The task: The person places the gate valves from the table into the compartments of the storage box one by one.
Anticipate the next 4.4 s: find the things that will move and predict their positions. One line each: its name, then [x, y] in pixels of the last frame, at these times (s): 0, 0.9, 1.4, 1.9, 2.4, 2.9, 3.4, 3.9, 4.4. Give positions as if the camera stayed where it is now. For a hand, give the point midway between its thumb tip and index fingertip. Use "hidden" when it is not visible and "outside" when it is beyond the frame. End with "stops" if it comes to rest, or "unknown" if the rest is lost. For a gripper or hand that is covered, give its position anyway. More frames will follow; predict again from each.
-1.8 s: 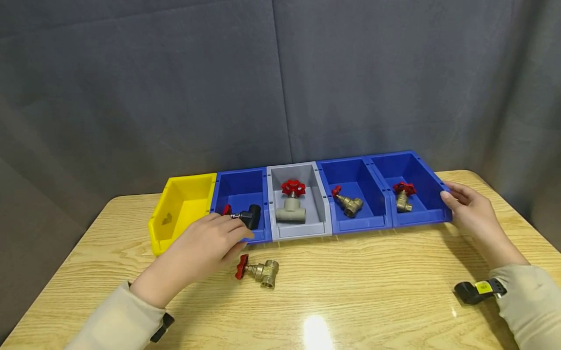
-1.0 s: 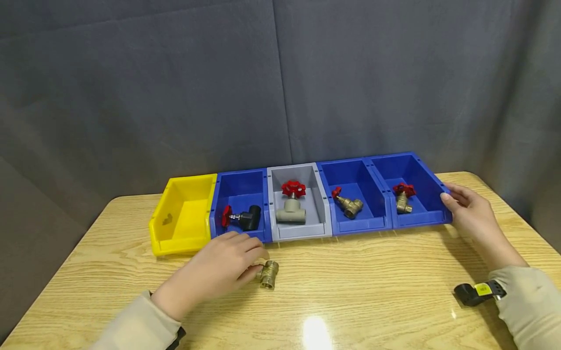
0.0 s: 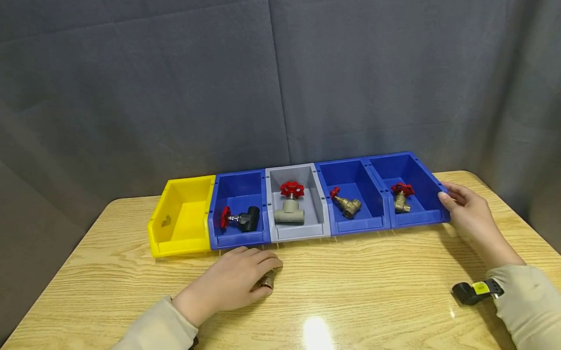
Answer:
brass gate valve with red handwheel: [266, 278] [267, 279] [267, 282] [262, 279] [252, 280] [234, 279] [223, 282] [215, 270] [207, 254]
left hand: [279, 269] [279, 271] [278, 274] [272, 273] [263, 273] [247, 272] [239, 274] [232, 262] [221, 247]

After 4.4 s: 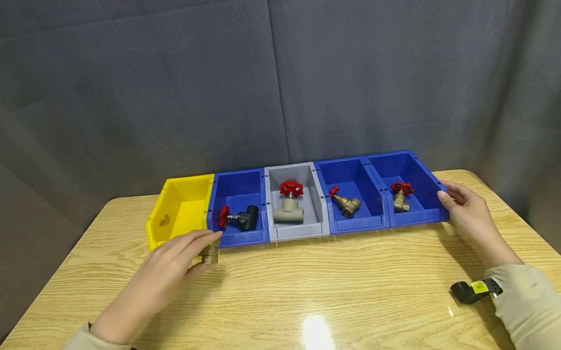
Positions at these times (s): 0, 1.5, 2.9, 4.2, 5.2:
brass gate valve with red handwheel: [206, 253] [196, 228] [186, 216] [189, 216] [192, 220]
left hand: [219, 246] [211, 224] [202, 212] [205, 215] [209, 220]

